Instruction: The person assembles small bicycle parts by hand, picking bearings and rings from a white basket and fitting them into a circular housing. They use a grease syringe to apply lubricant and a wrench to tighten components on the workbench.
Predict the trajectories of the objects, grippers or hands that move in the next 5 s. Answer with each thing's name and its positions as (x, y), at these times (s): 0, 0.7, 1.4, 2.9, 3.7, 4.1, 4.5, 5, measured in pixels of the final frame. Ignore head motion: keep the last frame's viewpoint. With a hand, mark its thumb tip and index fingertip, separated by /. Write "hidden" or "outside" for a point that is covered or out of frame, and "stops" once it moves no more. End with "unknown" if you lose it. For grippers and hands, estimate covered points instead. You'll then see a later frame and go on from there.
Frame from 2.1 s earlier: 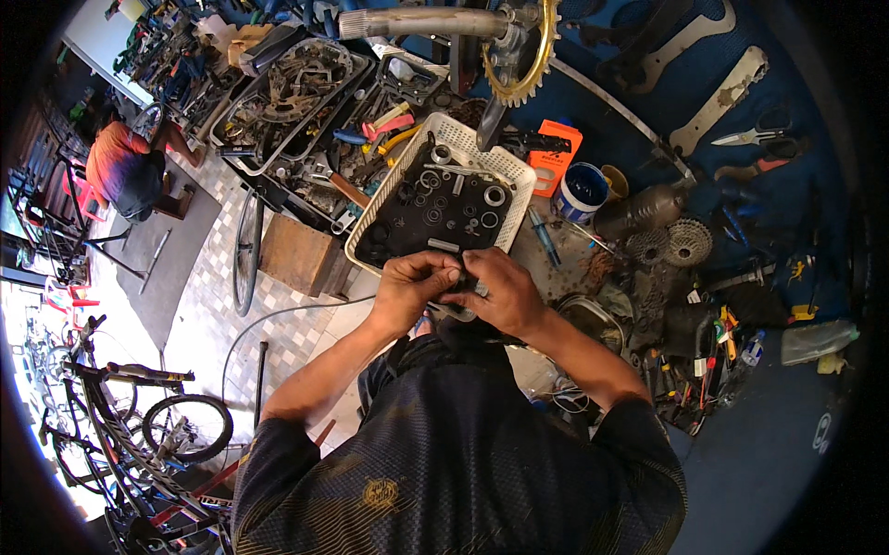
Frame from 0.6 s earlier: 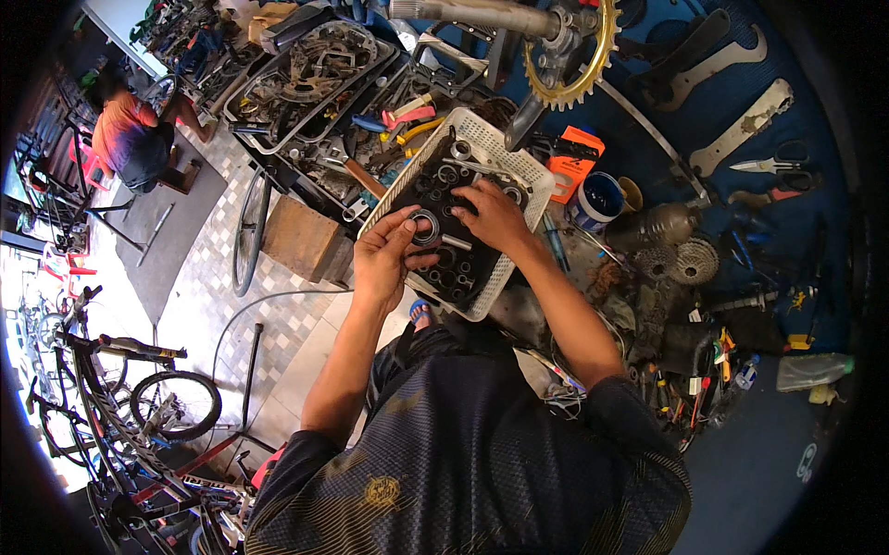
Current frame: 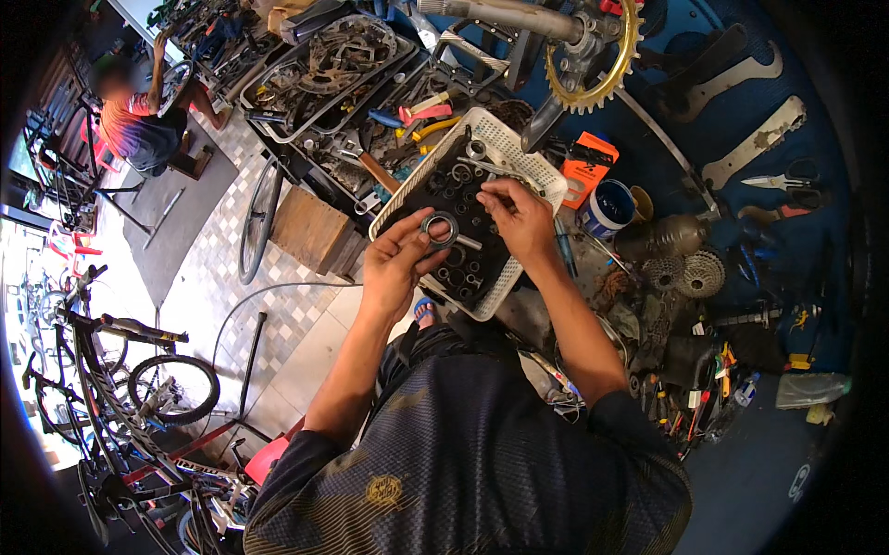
silver-rimmed ring bearing: (439, 229) (443, 227) (436, 233) (435, 224) (434, 213) (440, 213) (442, 213) (433, 204)
left hand: (424, 233)/(429, 211) (431, 235)/(433, 209) (432, 240)/(432, 215) (431, 234)/(432, 210) (424, 218)/(425, 196) (432, 221)/(429, 194) (436, 225)/(428, 198) (410, 209)/(423, 193)
right hand: (483, 202)/(485, 191) (463, 249)/(454, 237) (451, 241)/(450, 222) (453, 235)/(451, 219) (463, 224)/(455, 198) (456, 223)/(455, 213) (453, 220)/(453, 213) (455, 212)/(449, 209)

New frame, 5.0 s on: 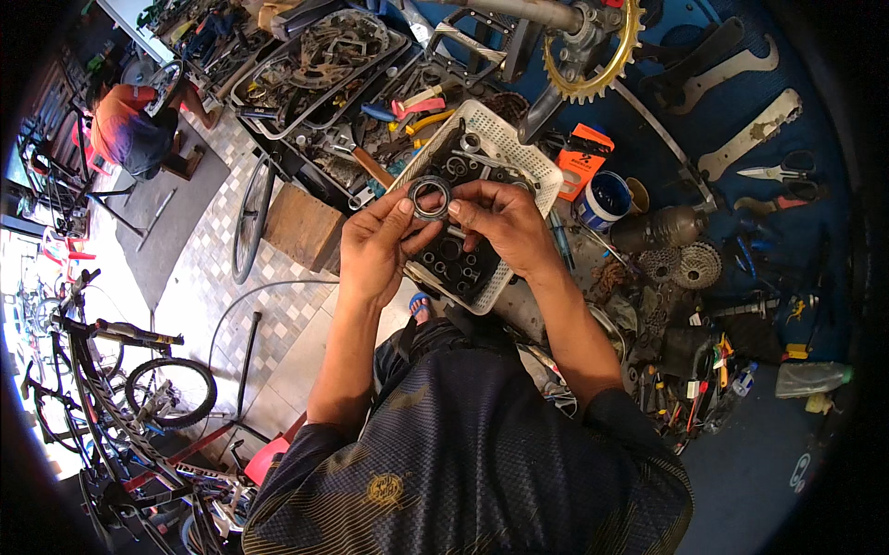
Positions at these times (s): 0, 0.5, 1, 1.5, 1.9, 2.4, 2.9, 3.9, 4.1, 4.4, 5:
silver-rimmed ring bearing: (429, 197) (435, 201) (441, 210) (454, 208) (466, 201) (474, 181) (478, 225) (458, 246) (490, 202) (459, 206) (449, 193)
left hand: (406, 202)/(419, 186) (409, 206)/(421, 189) (422, 217)/(429, 200) (439, 221)/(434, 203) (456, 201)/(463, 189) (464, 172)/(470, 168) (467, 222)/(469, 219) (448, 245)/(451, 239) (393, 232)/(394, 225) (350, 254)/(353, 247) (367, 260)/(369, 253)
right hand: (452, 205)/(445, 202) (443, 218)/(441, 181) (448, 197)/(435, 193) (455, 224)/(449, 183) (483, 180)/(459, 200) (473, 200)/(471, 160) (495, 208)/(470, 222) (470, 232)/(458, 237) (476, 200)/(478, 199) (454, 214)/(461, 205) (465, 208)/(459, 205)

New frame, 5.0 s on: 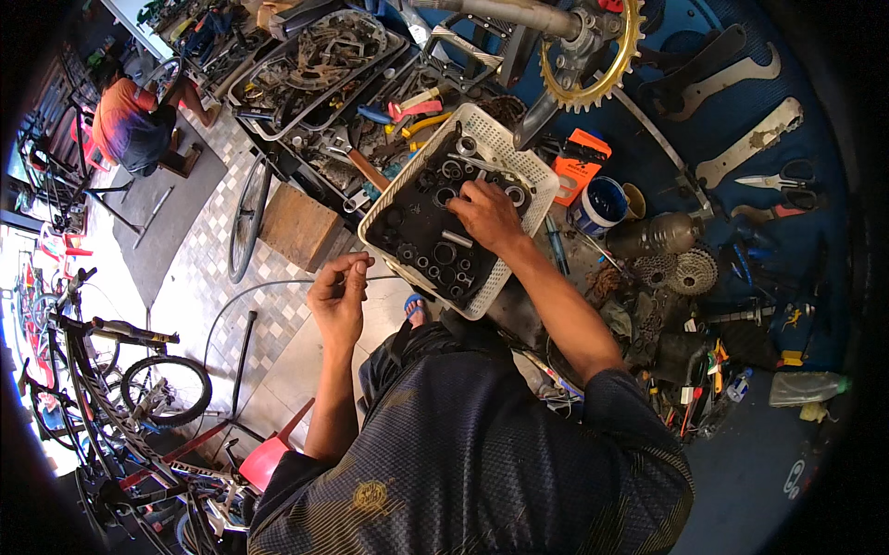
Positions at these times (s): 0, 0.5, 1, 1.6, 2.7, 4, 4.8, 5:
black bearing ring: (444, 254) (444, 254) (450, 244) (456, 233) (438, 243) (452, 255) stops
teal grease syringe: (557, 246) (557, 246) (557, 246) (557, 246) (553, 235) (570, 217) (536, 211) (531, 216)
left hand: (361, 264)/(363, 257) (377, 263)/(378, 254) (403, 262)/(403, 250) (429, 258)/(426, 223) (436, 271)/(422, 213) (422, 275)/(449, 217) stops
right hand: (461, 211)/(454, 208) (489, 193)/(485, 181) (449, 247)/(440, 236) (454, 239)/(455, 228) (556, 232)/(565, 223) (692, 169)/(617, 226) (633, 144)/(571, 215) (624, 141)/(568, 216)

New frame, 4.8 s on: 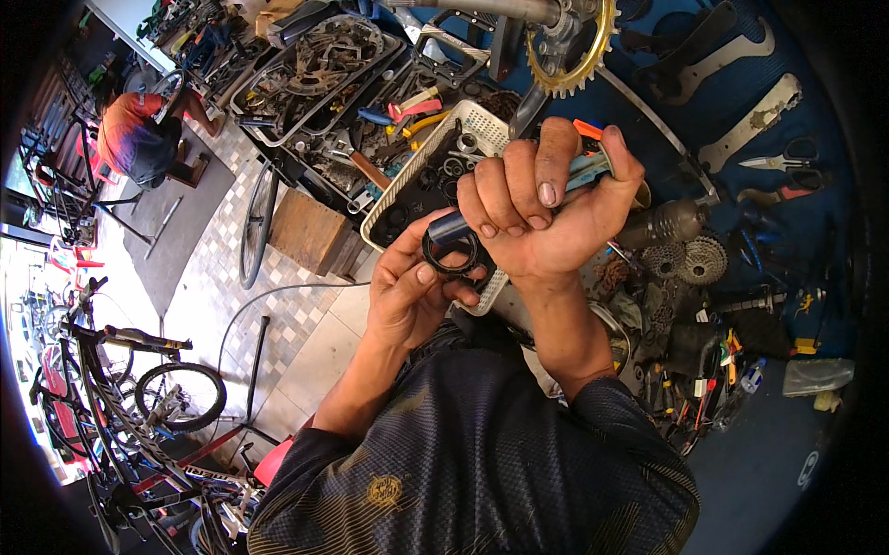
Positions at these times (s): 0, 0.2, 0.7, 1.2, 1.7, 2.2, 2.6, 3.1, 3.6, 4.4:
black bearing ring: (450, 247) (446, 244) (445, 245) (453, 248) (454, 253) (458, 251) (459, 248) (461, 246) (462, 249) (404, 244)
teal grease syringe: (525, 198) (520, 204) (529, 218) (543, 219) (542, 221) (555, 215) (559, 210) (558, 203) (548, 197) (586, 208)
left hand: (426, 266)/(446, 210) (425, 268)/(442, 206) (440, 283)/(437, 209) (463, 287)/(454, 215) (463, 288)/(451, 218) (464, 289)/(450, 217) (461, 281)/(444, 209) (447, 265)/(456, 209) (433, 257)/(461, 218) (379, 247)/(410, 221)
right hand: (622, 125)/(561, 200) (613, 123)/(558, 202) (629, 136)/(578, 213) (646, 144)/(593, 217) (645, 148)/(593, 215) (664, 152)/(601, 214) (671, 151)/(602, 213) (669, 142)/(602, 211) (659, 130)/(595, 203) (586, 230)/(577, 188)

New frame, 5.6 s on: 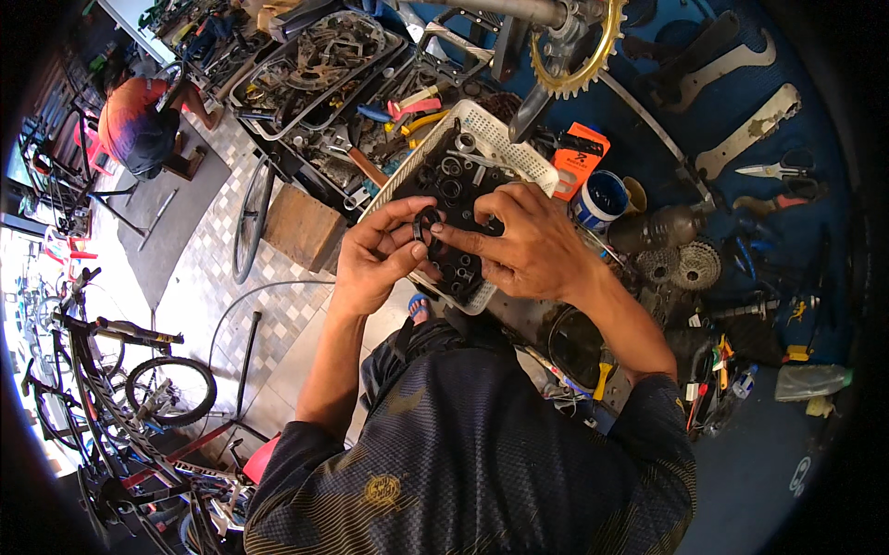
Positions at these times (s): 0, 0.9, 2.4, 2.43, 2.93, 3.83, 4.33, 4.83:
black bearing ring: (426, 226) (422, 237) (406, 238) (406, 239) (406, 234) (391, 224) (393, 226) (359, 229)
left hand: (423, 246)/(428, 201) (421, 252)/(413, 217) (391, 247)/(408, 217) (391, 248)/(406, 218) (390, 244)/(405, 212) (371, 236)/(392, 202) (374, 234)/(390, 202) (339, 239)/(350, 206)
right hand: (485, 257)/(440, 235) (535, 219)/(440, 210) (485, 226)/(486, 220) (486, 227)/(487, 221) (461, 215)/(469, 205) (418, 245)/(407, 223) (444, 244)/(406, 222) (463, 208)/(449, 186)

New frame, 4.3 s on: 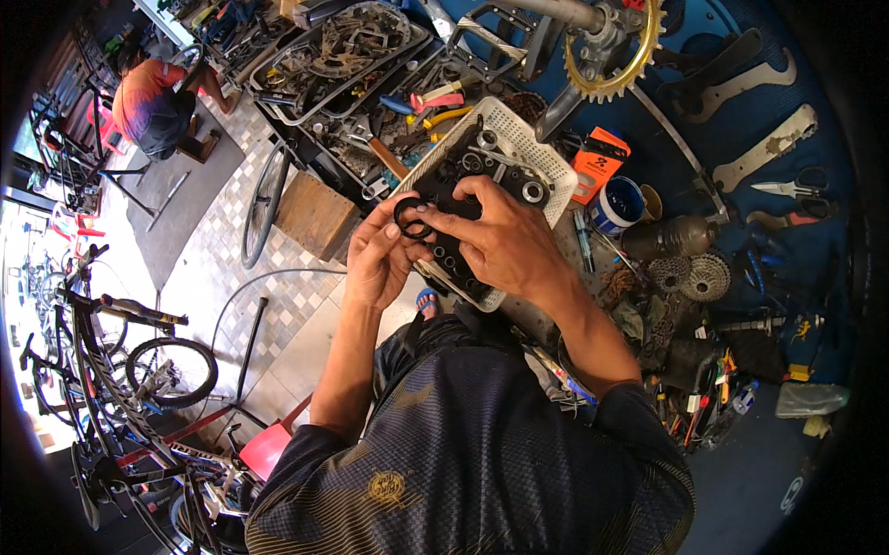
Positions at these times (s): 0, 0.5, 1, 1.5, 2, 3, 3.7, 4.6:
black bearing ring: (414, 218) (378, 218) (387, 238) (390, 233) (403, 239) (419, 226) (419, 228) (392, 228)
left hand: (395, 224)/(412, 193) (359, 228)/(371, 195) (372, 249)/(378, 217) (376, 244)/(383, 213) (393, 253)/(393, 214) (427, 246)/(410, 207) (423, 249)/(410, 208) (381, 239)/(376, 211)
right hand: (465, 239)/(429, 214) (484, 204)/(471, 181) (451, 218)/(447, 198) (462, 214)/(459, 196) (454, 211)/(447, 191) (427, 222)/(435, 190) (427, 223)/(427, 191) (450, 210)/(442, 186)

